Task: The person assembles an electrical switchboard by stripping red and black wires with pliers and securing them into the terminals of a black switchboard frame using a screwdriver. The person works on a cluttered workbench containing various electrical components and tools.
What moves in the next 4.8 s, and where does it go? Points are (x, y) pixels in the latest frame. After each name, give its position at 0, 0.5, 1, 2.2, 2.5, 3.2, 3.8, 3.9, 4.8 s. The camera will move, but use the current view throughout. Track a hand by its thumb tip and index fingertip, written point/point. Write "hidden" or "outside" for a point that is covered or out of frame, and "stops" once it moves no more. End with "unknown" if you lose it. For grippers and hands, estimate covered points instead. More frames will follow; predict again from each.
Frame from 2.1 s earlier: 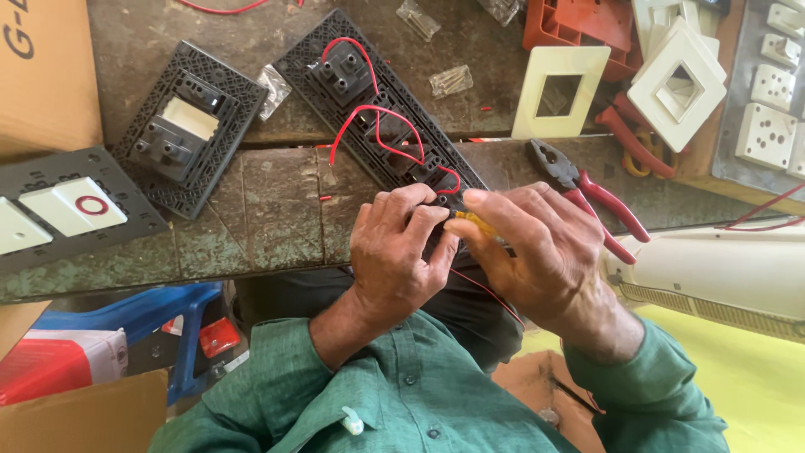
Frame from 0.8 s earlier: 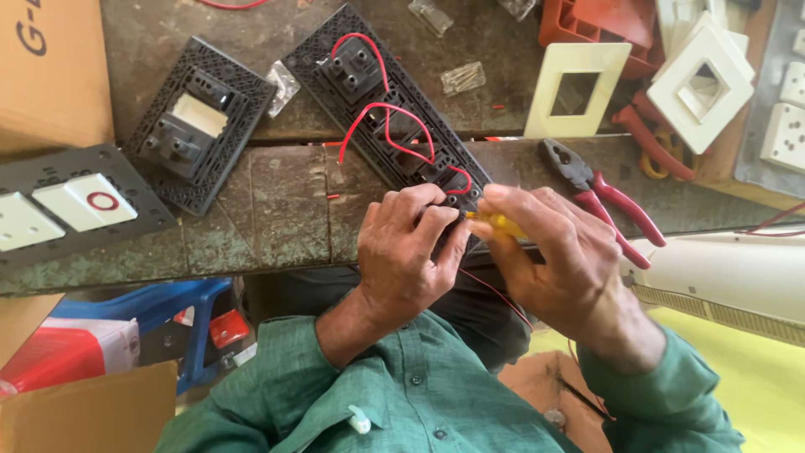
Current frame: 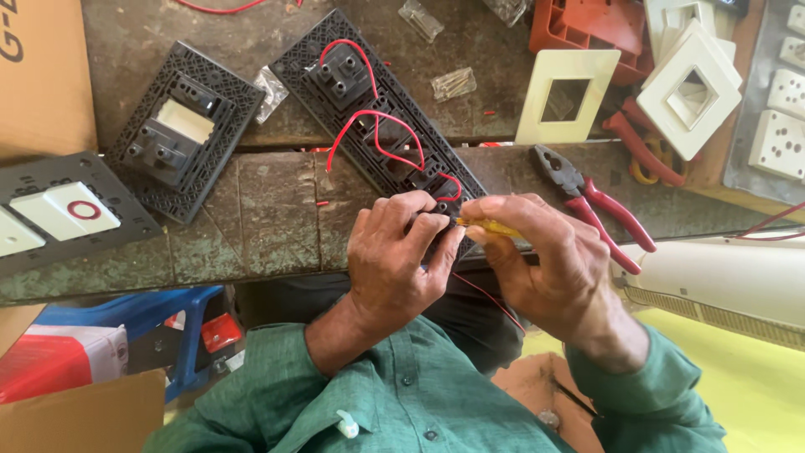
long black switchboard frame: (385, 130) (386, 128) (384, 146) (454, 158) (466, 164) (411, 184) (402, 188) (408, 187) (426, 166)
yellow screwdriver: (491, 226) (492, 229) (579, 241) (577, 254) (584, 266) (488, 191) (491, 189) (494, 189) (644, 175)
thin black wire: hidden hidden hidden (495, 250) (488, 253) (471, 262) (475, 242) (476, 243) (482, 249)
left hand: (459, 231)/(444, 219) (458, 225)/(444, 215) (462, 237)/(441, 220) (399, 283)/(403, 265) (388, 257)/(393, 244) (360, 290)/(364, 274) (338, 201)/(339, 190) (342, 207)/(346, 196) (370, 257)/(372, 246)
right hand: (470, 230)/(492, 199) (466, 229)/(493, 203) (540, 236)/(616, 188) (543, 247)/(547, 206) (541, 236)/(567, 204) (467, 235)/(445, 145) (460, 215)/(448, 160) (460, 217)/(453, 147) (651, 193)/(658, 173)

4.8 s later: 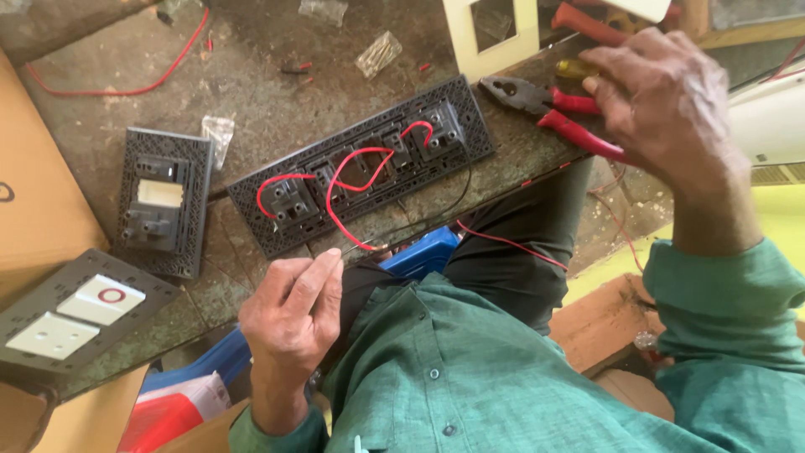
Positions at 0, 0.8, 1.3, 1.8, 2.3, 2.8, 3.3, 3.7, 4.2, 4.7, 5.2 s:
yellow screwdriver: (574, 69) (590, 64) stops
red-handled pliers: (556, 111) (556, 105) (567, 132) (536, 225) (501, 300) (478, 290) (476, 303) (475, 327) (520, 314) (507, 267) (497, 258)
thin black wire: (440, 214) (458, 238) (475, 212) (482, 185) (466, 238) (460, 228) (470, 240) (470, 243) (465, 217) (457, 197) (457, 202)
left hand: (341, 263)/(333, 254) (385, 315)/(388, 298) (389, 318)/(390, 306) (401, 305)/(398, 299) (414, 293)/(413, 291) (432, 292)/(428, 290) (433, 299)/(421, 290) (450, 312)/(466, 296) (443, 283)/(449, 265) (462, 251)/(463, 239) (473, 253)/(470, 247)
right hand: (598, 82)/(596, 58) (573, 170)/(589, 87) (589, 187)/(600, 124) (527, 276)/(500, 248) (502, 334)/(485, 313) (484, 328)/(471, 303) (473, 331)/(475, 298) (467, 348)/(473, 318) (516, 353)/(494, 343) (503, 306)/(481, 289) (488, 295)/(491, 248)

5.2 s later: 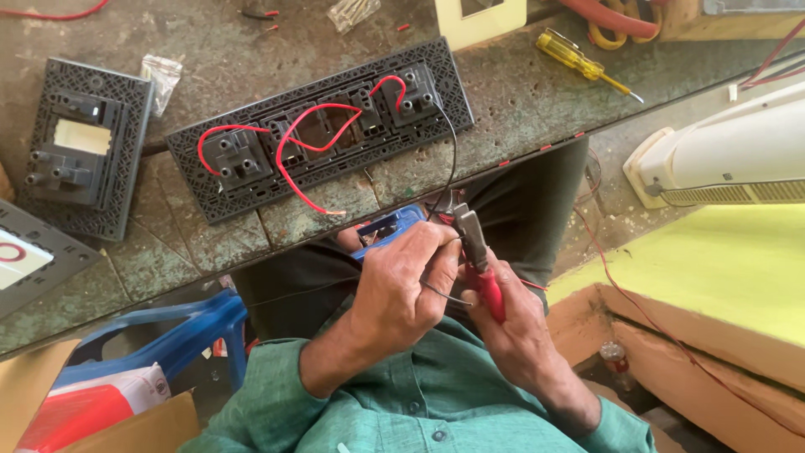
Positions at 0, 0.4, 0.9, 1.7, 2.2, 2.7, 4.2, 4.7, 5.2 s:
red-handled pliers: (478, 258) (471, 261) (470, 270) (520, 233) (536, 230) (463, 273) (440, 287) (507, 240) (520, 112)
thin black wire: (443, 195) (438, 203) (449, 185) (462, 228) (461, 222) (443, 202) (444, 212) (449, 205) (442, 220)
left hand: (456, 246)/(454, 240) (453, 250)/(453, 243) (438, 283)/(449, 258) (436, 279)/(418, 242) (407, 326)/(412, 330) (420, 267)/(419, 253) (405, 286)/(406, 279) (393, 294)/(393, 297) (415, 289)/(410, 279)
right hand: (467, 295)/(473, 247) (465, 290)/(482, 240) (467, 309)/(469, 260) (522, 265)/(487, 221) (543, 264)/(503, 225) (463, 313)/(447, 296) (443, 309)/(444, 261) (504, 279)/(485, 236) (508, 148)/(542, 89)

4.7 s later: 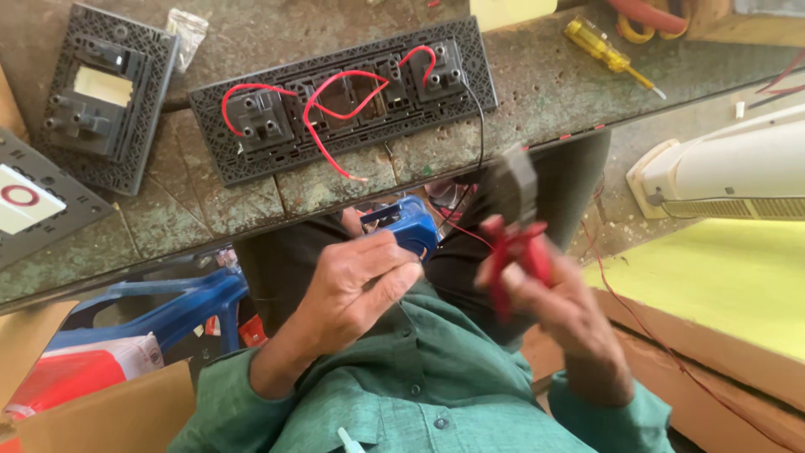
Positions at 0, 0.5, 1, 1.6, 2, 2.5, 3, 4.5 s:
red-handled pliers: (518, 234) (541, 108) (566, 118) stops
thin black wire: (465, 195) (456, 210) (451, 212) (460, 223) (452, 225) (433, 226) (430, 227) (488, 182)
left hand: (404, 279)/(403, 283) (424, 277)/(419, 267) (431, 259)/(442, 249) (447, 279)/(450, 270) (452, 282)/(456, 273) (448, 279)/(451, 266) (445, 280)/(449, 250) (427, 288)/(429, 281)
right hand: (513, 272)/(495, 230) (526, 143)/(565, 86) (454, 246)/(448, 225) (476, 267)/(473, 252) (470, 268)/(473, 260) (462, 270)/(452, 266) (459, 273)/(454, 270) (443, 282)/(454, 275)

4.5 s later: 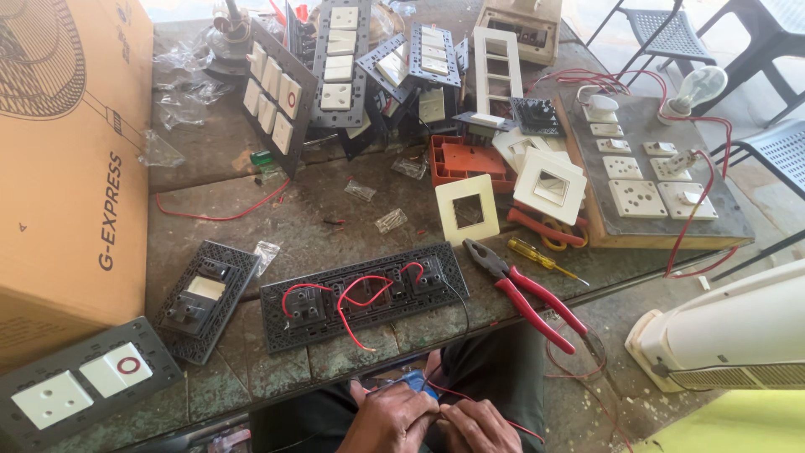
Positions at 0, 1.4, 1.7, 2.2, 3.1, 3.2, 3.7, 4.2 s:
red-handled pliers: (513, 284) (513, 284) (513, 284) (513, 284) (528, 314) (507, 345) (492, 385) (489, 378)
thin black wire: (467, 322) (462, 323) (462, 321) (456, 327) (444, 330) (439, 333) (433, 324) (419, 336)
left hand: (429, 422)/(430, 412) (428, 422)/(430, 412) (434, 420)/(431, 407) (431, 412)/(432, 403) (435, 399)/(432, 385) (437, 397)/(434, 383) (432, 379)/(425, 364) (421, 390)/(427, 365)
right hand: (444, 415)/(450, 404) (447, 416)/(452, 420) (454, 410)/(462, 416) (461, 404)/(468, 408) (524, 363)/(508, 345) (510, 381)/(484, 373) (502, 412)/(495, 365) (513, 390)/(503, 347)

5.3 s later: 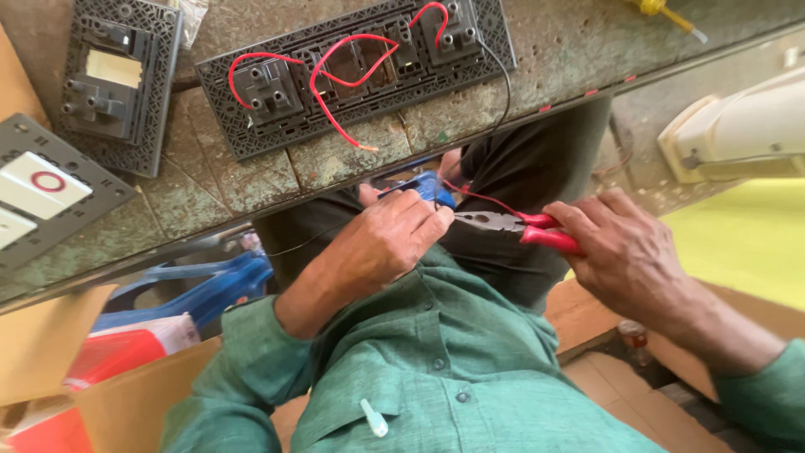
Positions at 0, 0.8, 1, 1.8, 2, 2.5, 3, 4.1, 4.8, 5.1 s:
long black switchboard frame: (356, 69) (356, 69) (356, 69) (356, 69) (356, 69) (356, 69) (356, 69) (343, 85) (335, 76) (335, 84)
yellow screwdriver: (659, 8) (659, 8) (659, 8) (659, 8) (659, 8) (659, 8) (604, 22) (395, 68) (266, 76) (244, 94)
red-handled pliers: (526, 228) (528, 275) (529, 255) (532, 244) (537, 285) (617, 101) (529, 42) stops
thin black wire: (475, 171) (456, 181) (464, 169) (465, 172) (477, 180) (456, 188) (375, 182) (333, 173) (283, 182) (282, 188)
left hand: (426, 243)/(447, 216) (444, 242)/(464, 228) (440, 229)/(459, 216) (440, 246)/(465, 225) (447, 254)/(473, 240) (417, 280)/(434, 263) (314, 235)/(292, 223) (282, 184)/(262, 173) (267, 187)/(245, 180) (265, 189)/(247, 184)
right hand: (568, 249)/(548, 206) (561, 302)/(530, 314) (546, 294)/(533, 290) (566, 267)/(544, 215) (561, 311)/(538, 318) (606, 144)/(643, 78) (612, 36)/(627, 12) (324, 102)/outside (212, 105)/(148, 30) (184, 123)/(114, 68)

